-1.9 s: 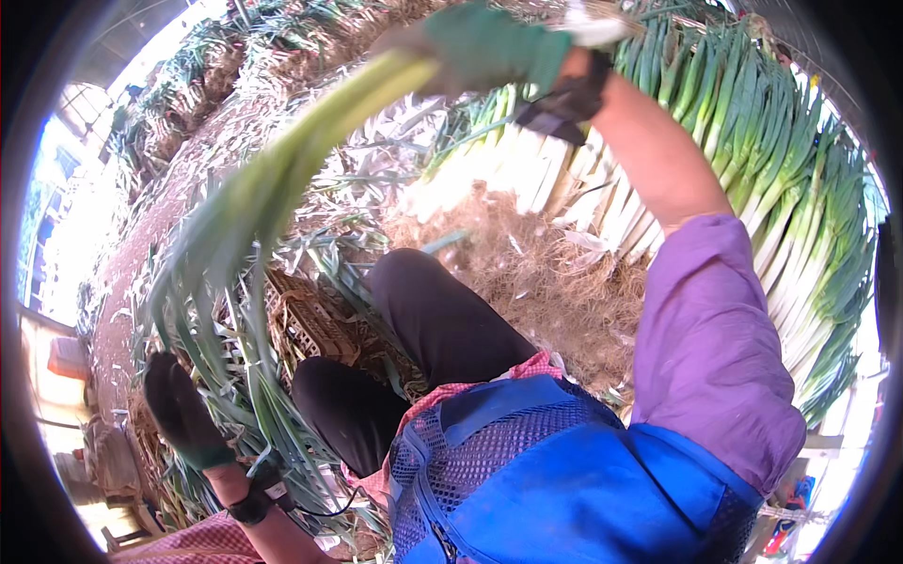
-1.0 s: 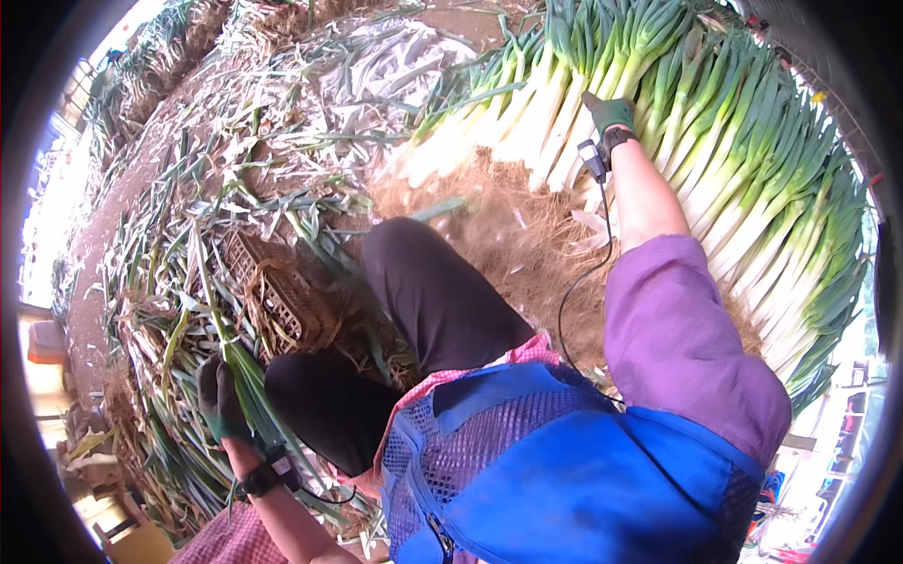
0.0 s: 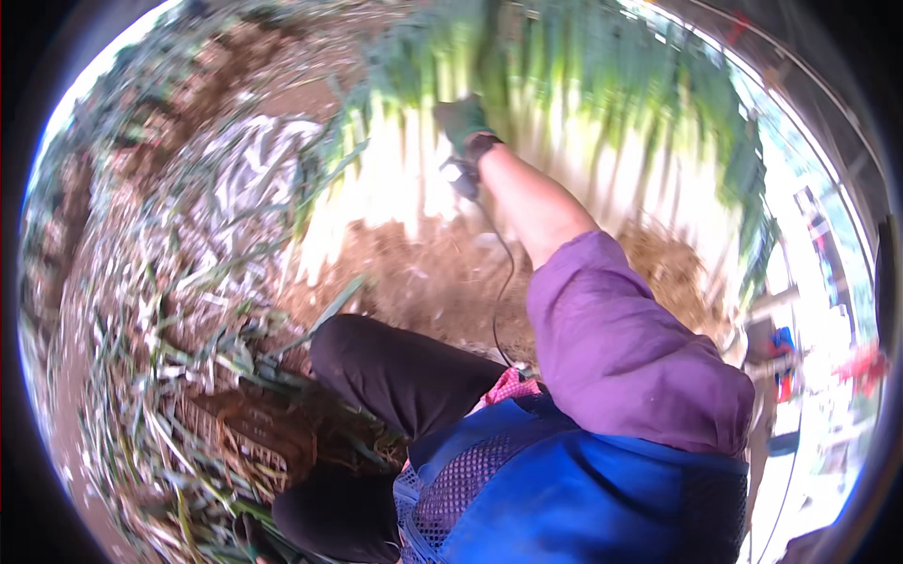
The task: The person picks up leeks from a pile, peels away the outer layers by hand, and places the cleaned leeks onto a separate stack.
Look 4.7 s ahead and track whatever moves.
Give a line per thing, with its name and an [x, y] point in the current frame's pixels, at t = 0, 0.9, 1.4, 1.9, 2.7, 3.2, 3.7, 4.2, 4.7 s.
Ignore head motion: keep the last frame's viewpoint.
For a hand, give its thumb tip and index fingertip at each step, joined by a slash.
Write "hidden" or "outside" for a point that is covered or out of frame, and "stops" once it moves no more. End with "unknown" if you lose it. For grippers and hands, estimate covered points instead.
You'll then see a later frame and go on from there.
bunch of leeks: [457, 96] [717, 172] [717, 172] [717, 172] hidden hidden hidden hidden hidden
single leek: hidden [788, 193] [751, 232] [750, 267] hidden hidden hidden hidden hidden
bunch of leeks: hidden hidden hidden hidden hidden [240, 509] [200, 489] [216, 511] [218, 529]
left hand: [245, 507]/[243, 501] [255, 371]/[251, 364] [256, 372]/[250, 365] [256, 376]/[249, 367] [235, 483]/[232, 474] [244, 501]/[235, 503] [210, 467]/[200, 468] [232, 477]/[228, 476] [243, 515]/[228, 496]
right hand: [432, 104]/[447, 104] [775, 196]/[787, 198] [739, 236]/[752, 232] [760, 244]/[765, 248] [628, 165]/[616, 157] [289, 403]/[285, 400] [288, 406]/[278, 404] [279, 416]/[270, 414] [250, 461]/[241, 464]

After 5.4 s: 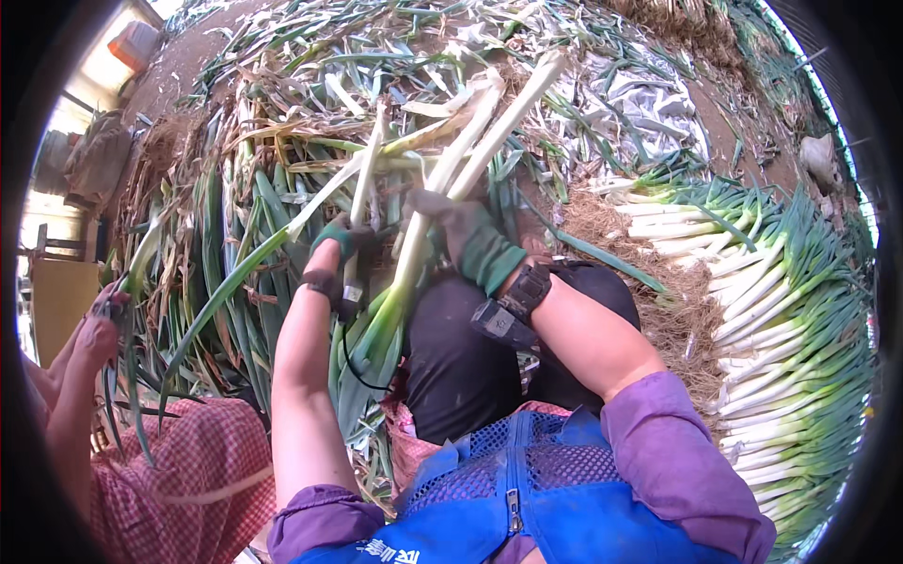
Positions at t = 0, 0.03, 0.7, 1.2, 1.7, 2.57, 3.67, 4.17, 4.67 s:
bunch of leeks: [420, 237] [414, 238] [369, 240] [349, 281] [353, 287] [452, 316] [427, 241] [401, 276] [398, 267]
yellowish leek peelings: hidden hidden hidden hidden hidden hidden hidden [500, 206] [562, 157]
left hand: [364, 228]/[350, 217] [366, 232]/[352, 221] [391, 262]/[384, 233] [343, 252]/[346, 228] [377, 292]/[379, 271] [490, 338]/[474, 264] [469, 249]/[424, 171] [418, 312]/[410, 249] [433, 300]/[417, 238]
right hand: [418, 204]/[401, 202] [419, 208]/[402, 202] [381, 224]/[372, 186] [398, 257]/[390, 241] [489, 171]/[489, 168] [603, 218]/[572, 190] [525, 135]/[505, 102] [543, 89]/[548, 56] [647, 33]/[650, 32]

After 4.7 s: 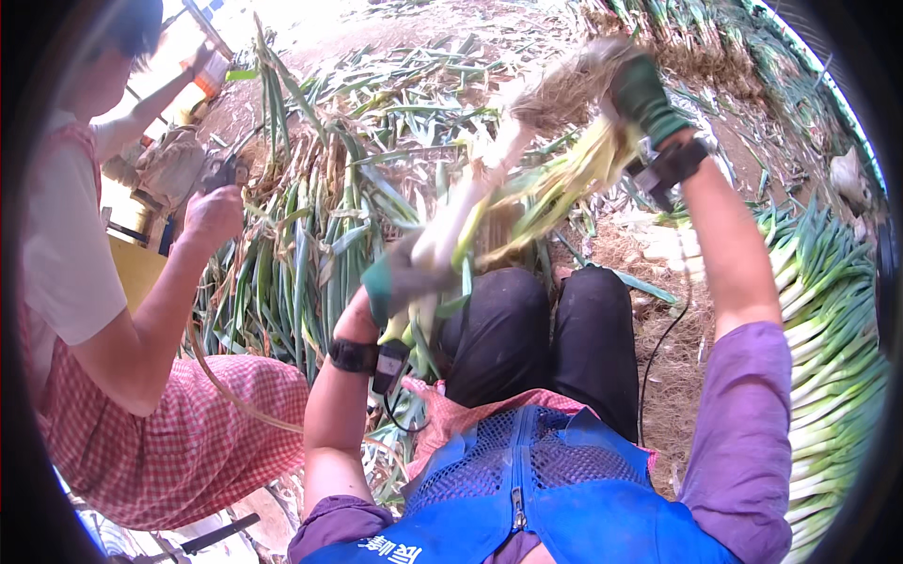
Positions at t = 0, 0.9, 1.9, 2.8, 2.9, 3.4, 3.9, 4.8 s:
bunch of leeks: [433, 251] [302, 112] [290, 107] [558, 206] [573, 184] [591, 198] [712, 189] [826, 418]
yellowish leek peelings: [564, 180] [646, 92] hidden hidden hidden hidden hidden hidden
left hand: [454, 268]/[448, 230] [275, 75]/[289, 48] outside [634, 201]/[624, 168] [604, 188]/[605, 169] [600, 235]/[604, 198] [593, 249]/[596, 160] [545, 247]/[543, 230]
right hand: [617, 71]/[622, 69] [651, 74]/[650, 67] [537, 204]/[531, 188] [687, 120]/[657, 88] [677, 98]/[644, 68] [682, 151]/[664, 121] [802, 194]/[794, 168] [820, 407]/[817, 429]

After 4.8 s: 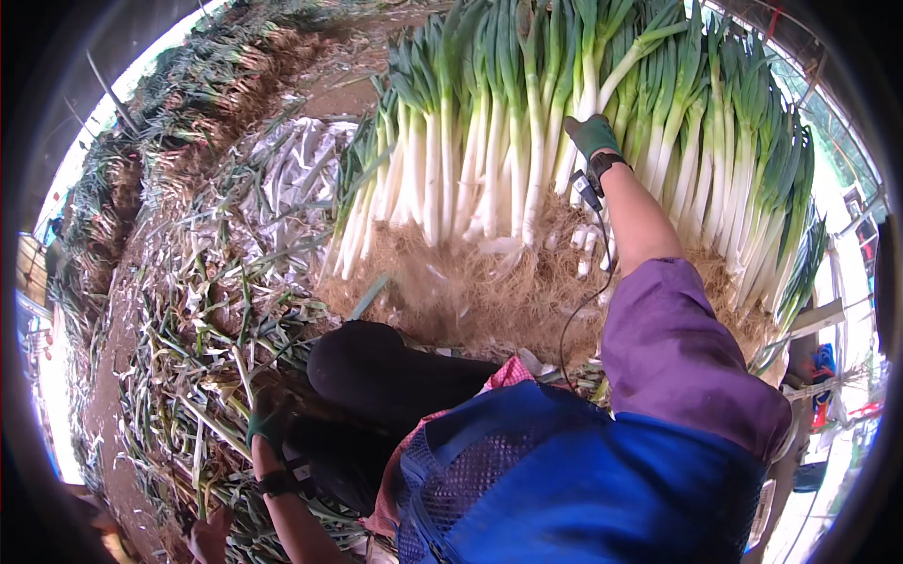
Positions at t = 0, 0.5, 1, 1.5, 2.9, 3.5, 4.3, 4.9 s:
bunch of leeks: [588, 110] [632, 137] [631, 122] [601, 106] hidden hidden hidden hidden
bunch of leeks: [251, 416] [251, 416] [251, 416] [251, 416] [256, 463] [248, 446] [227, 469] [228, 461]
left hand: [290, 391]/[280, 383] [296, 392]/[289, 386] [298, 390]/[295, 390] [295, 392]/[293, 392] [259, 458]/[257, 460] [259, 429]/[256, 426] [248, 455]/[246, 444] [260, 457]/[250, 445]
right hand: [570, 118]/[597, 123] [615, 143]/[646, 140] [620, 131]/[638, 132] [578, 121]/[599, 119] [534, 130]/[541, 118] [305, 367]/[296, 361] [274, 410]/[269, 403] [210, 386]/[214, 396]

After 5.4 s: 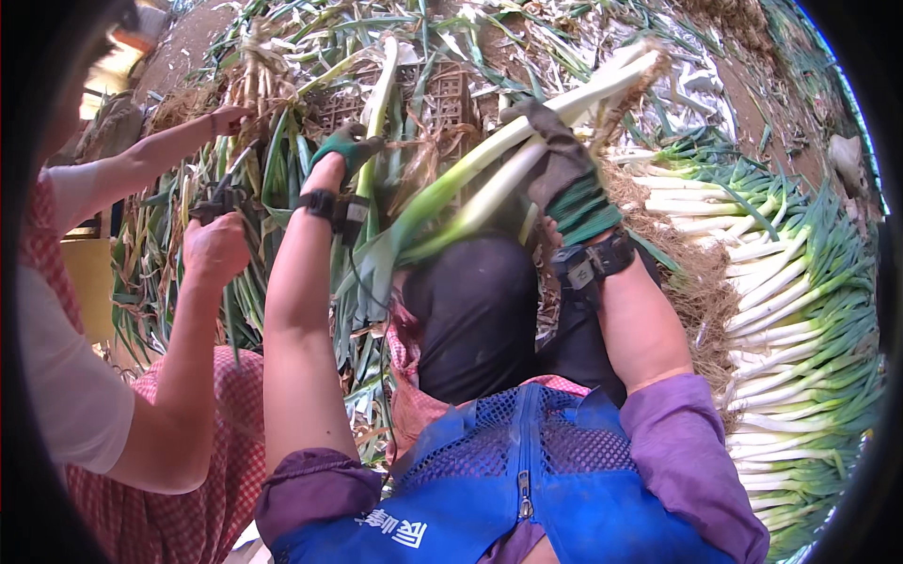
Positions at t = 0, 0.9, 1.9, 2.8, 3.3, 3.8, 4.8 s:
bunch of leeks: [459, 190] [494, 146] [433, 301] [160, 263] [94, 192] [114, 194] [120, 250]
yellowish leek peelings: hidden hidden [600, 159] [575, 91] [496, 32] [496, 32] hidden
torn green leek leaf: hidden hidden hidden hidden [361, 201] [696, 44] hidden
left hand: [393, 131]/[378, 120] [498, 193]/[481, 122] [426, 330]/[425, 273] [120, 224]/[123, 153] unknown
right hand: [537, 118]/[526, 112] [497, 107]/[493, 101] [675, 43]/[660, 38] unknown

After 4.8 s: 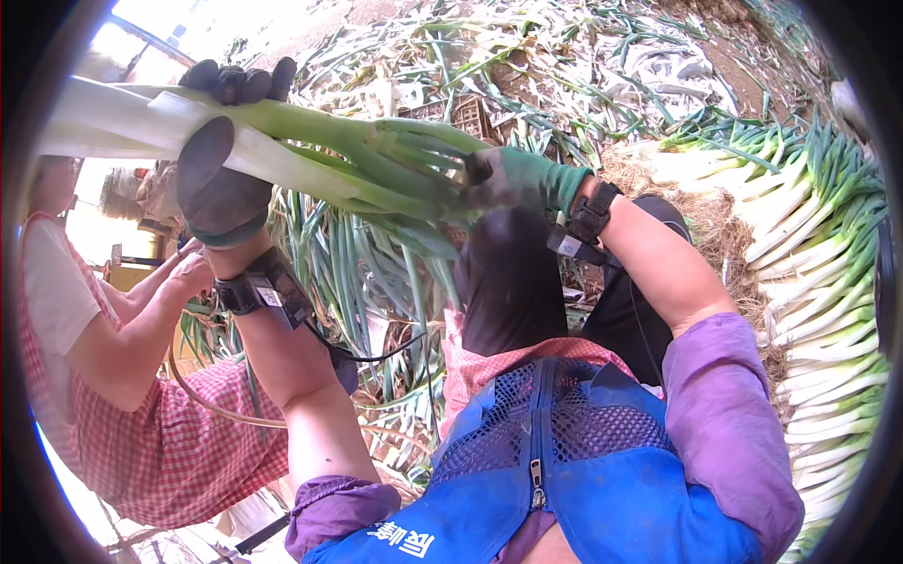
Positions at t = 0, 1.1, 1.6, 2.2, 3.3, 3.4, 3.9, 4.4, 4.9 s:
bunch of leeks: [275, 148] [431, 136] [329, 83] [346, 81] [457, 9] [528, 6] [757, 120] hidden [850, 450]
long leek leaf: [459, 176] [797, 102] hidden hidden hidden hidden hidden hidden hidden
long leek leaf: hidden hidden [440, 133] [515, 83] hidden hidden hidden hidden hidden
left hand: [210, 126]/[210, 62] [470, 127]/[458, 97] [296, 37]/[299, 28] [337, 41]/[334, 22] [489, 67]/[526, 58] [522, 66]/[556, 60] [675, 165]/[702, 162] [702, 59]/[699, 14] [637, 112]/[640, 98]
right hand: [466, 200]/[472, 186] outside [429, 128]/[440, 73] [488, 48]/[496, 43] outside outside [774, 131]/[783, 141] unknown

